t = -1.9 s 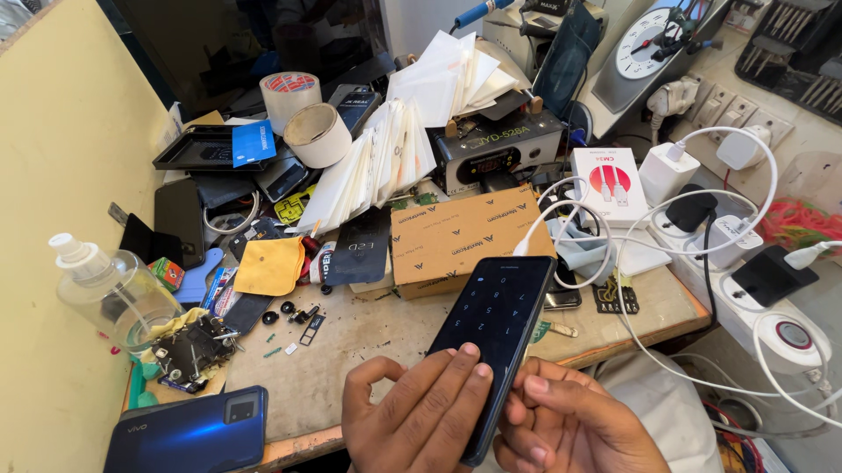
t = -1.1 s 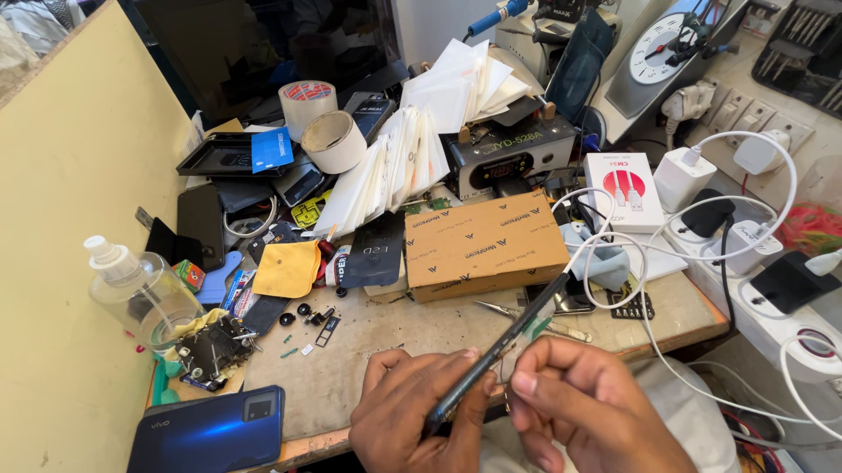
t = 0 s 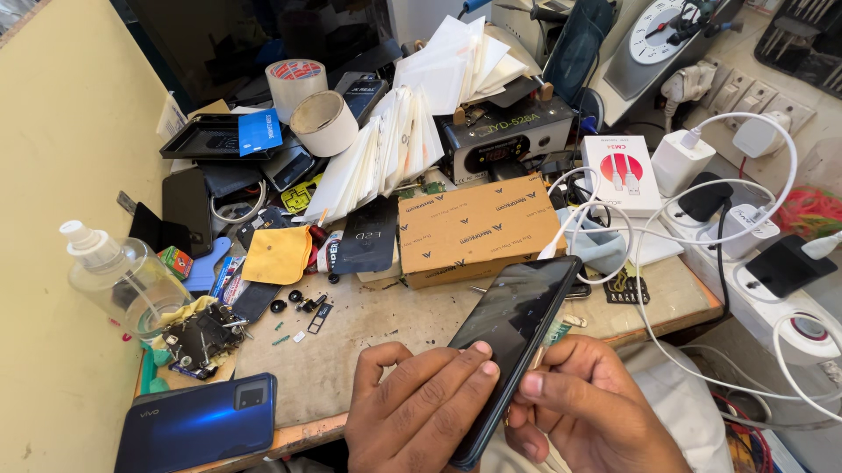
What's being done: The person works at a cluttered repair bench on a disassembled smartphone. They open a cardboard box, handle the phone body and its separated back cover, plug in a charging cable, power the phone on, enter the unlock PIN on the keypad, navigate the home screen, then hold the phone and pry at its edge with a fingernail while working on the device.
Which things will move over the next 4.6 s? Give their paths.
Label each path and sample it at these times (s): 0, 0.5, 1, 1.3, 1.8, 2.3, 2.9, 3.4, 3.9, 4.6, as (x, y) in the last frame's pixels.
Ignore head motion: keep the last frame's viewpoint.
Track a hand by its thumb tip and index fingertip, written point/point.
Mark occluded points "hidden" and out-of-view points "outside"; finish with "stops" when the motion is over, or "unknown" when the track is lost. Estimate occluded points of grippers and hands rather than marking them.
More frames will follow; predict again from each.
black smartphone: (508, 349) (509, 352) (511, 350) (508, 354) (542, 339) (544, 336) (548, 336) (552, 339) (522, 340) (502, 341)
left hand: (488, 404)/(482, 361) (491, 395)/(487, 364) (509, 400)/(498, 377) (512, 403)/(501, 387) (530, 397)/(540, 382) (532, 391)/(538, 376) (545, 399)/(546, 384) (545, 396)/(547, 391) (504, 361)/(481, 340) (488, 366)/(473, 346)
right hand: (536, 383)/(510, 390) (539, 389)/(516, 388) (553, 396)/(539, 370) (556, 399)/(543, 367) (586, 399)/(559, 361) (600, 395)/(585, 358) (600, 398)/(587, 367) (600, 405)/(594, 379) (566, 376)/(549, 387) (544, 359)/(547, 340)

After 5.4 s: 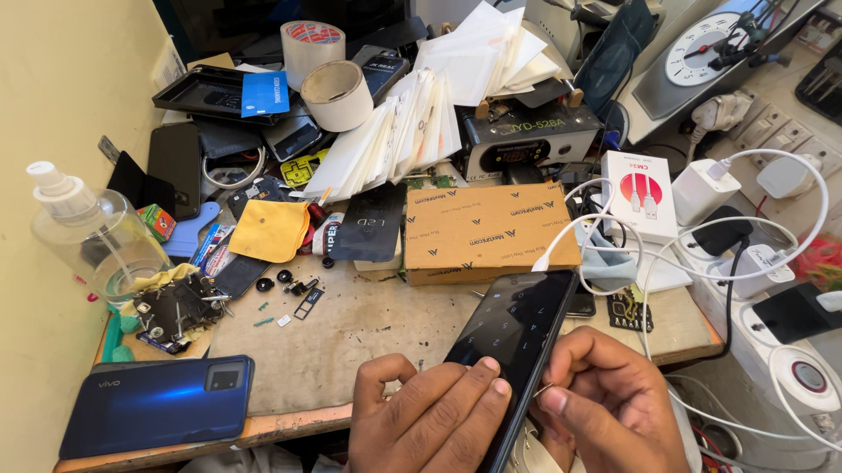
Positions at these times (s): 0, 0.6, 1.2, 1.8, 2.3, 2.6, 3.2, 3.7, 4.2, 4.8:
black smartphone: (505, 365) (507, 366) (514, 367) (514, 369) (516, 371) (518, 374) (525, 377) (530, 377) (529, 373) (525, 380)
left hand: (499, 404)/(498, 388) (515, 407)/(513, 397) (520, 401)/(521, 405) (517, 408)/(512, 398) (519, 406)/(515, 403) (518, 410)/(516, 409) (527, 420)/(541, 429) (532, 423)/(544, 438) (530, 422)/(546, 436) (489, 437)/(503, 419)
right hand: (555, 397)/(560, 385) (570, 405)/(572, 392) (574, 413)/(580, 402) (575, 411)/(573, 381) (569, 418)/(577, 403) (577, 428)/(584, 412) (580, 436)/(594, 420) (584, 439)/(601, 426) (590, 442)/(605, 427) (645, 345)/(557, 264)

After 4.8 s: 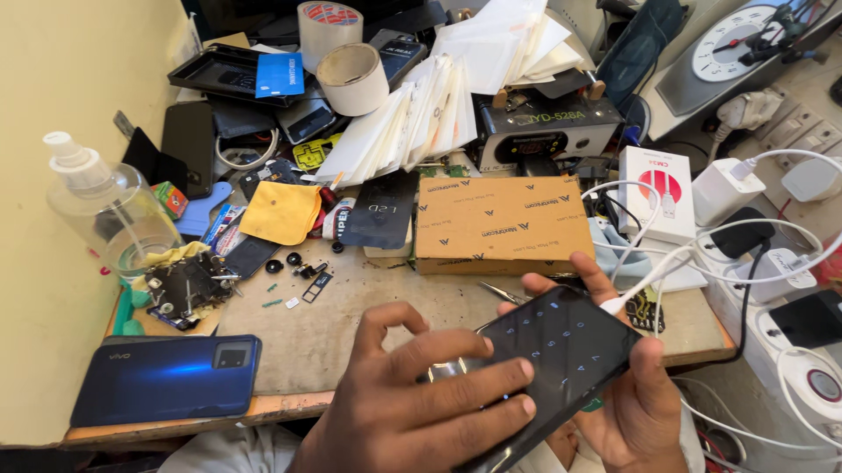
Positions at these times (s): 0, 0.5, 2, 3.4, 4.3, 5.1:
black smartphone: (531, 373) (508, 332) (463, 313) (443, 314) (470, 330) (468, 320)
left hand: (492, 428)/(508, 410) (490, 400)/(402, 264) (481, 364)/(395, 294) (410, 331)/(389, 321) (434, 368)/(435, 337) (437, 347)/(429, 330)
right hand: (657, 343)/(569, 258) (655, 325)/(570, 261) (525, 363)/(482, 353) (506, 308)/(508, 279) (505, 399)/(490, 389) (484, 376)/(466, 375)

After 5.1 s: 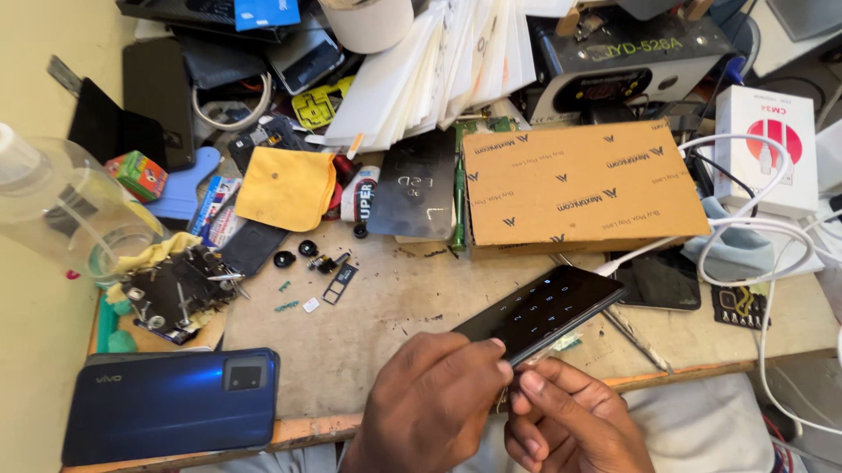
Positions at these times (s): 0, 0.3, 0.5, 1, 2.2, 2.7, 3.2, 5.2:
black smartphone: (526, 326) (531, 340) (530, 345) (531, 348) (538, 338) (544, 343) (542, 352) hidden
left hand: (497, 373)/(496, 366) (518, 414)/(508, 418) (515, 416)/(498, 422) (509, 425)/(500, 428) (512, 397)/(496, 396) (517, 406)/(483, 417) (512, 409)/(514, 367) unknown
right hand: (538, 381)/(516, 378) (558, 413)/(543, 405) (554, 415)/(528, 400) (565, 430)/(547, 414) (571, 419)/(571, 402) (560, 401)/(569, 381) (561, 417)/(575, 406) unknown

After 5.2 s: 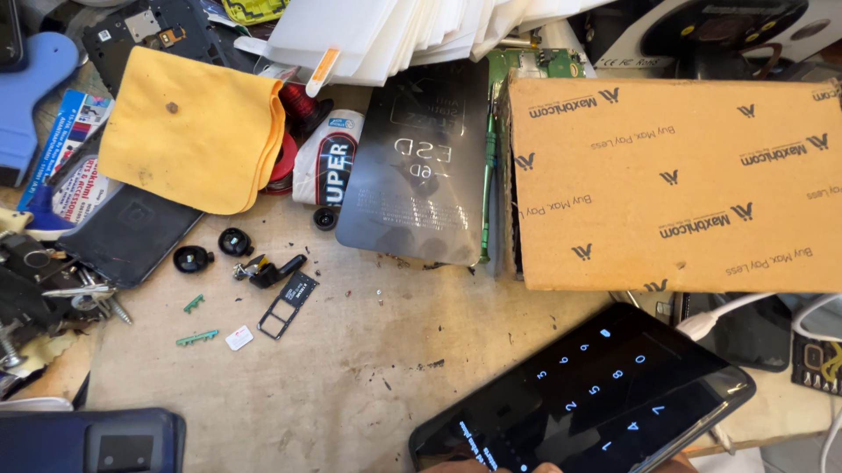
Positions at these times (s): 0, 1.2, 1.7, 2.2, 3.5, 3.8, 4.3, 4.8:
black smartphone: hidden (593, 406) (596, 406) (599, 407) (558, 363) (546, 352) (610, 327) (598, 414)

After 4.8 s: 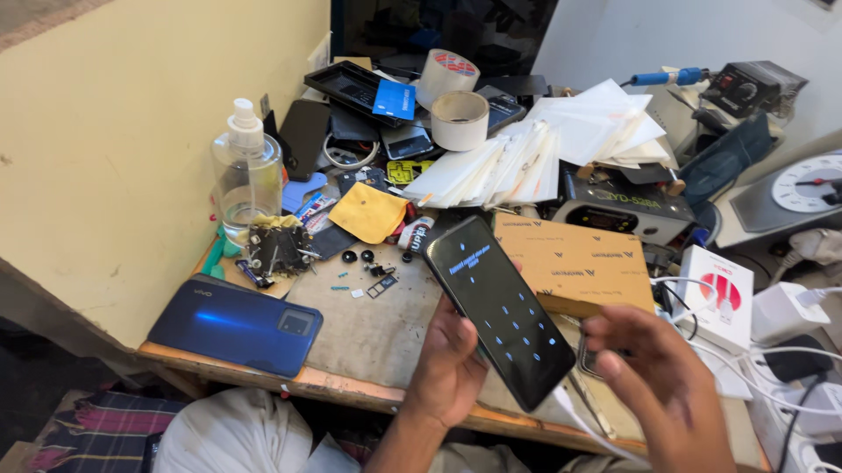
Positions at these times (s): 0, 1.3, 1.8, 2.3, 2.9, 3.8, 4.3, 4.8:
black smartphone: (499, 313) (458, 224) (457, 224) (456, 227) (458, 224) (453, 228) (454, 227) (483, 224)
left hand: (465, 329)/(485, 275) (375, 208)/(464, 194) (423, 326)/(438, 263) (400, 228)/(461, 256) (382, 216)/(453, 260) (412, 267)/(441, 273) (428, 283)/(452, 283) (319, 169)/(437, 202)
right hand: (599, 359)/(600, 309) (593, 393)/(579, 386) (592, 403)/(580, 399) (595, 402)/(583, 400) (600, 401)/(586, 399) (611, 400)/(593, 399) (611, 401)/(592, 400) (599, 376)/(587, 362)

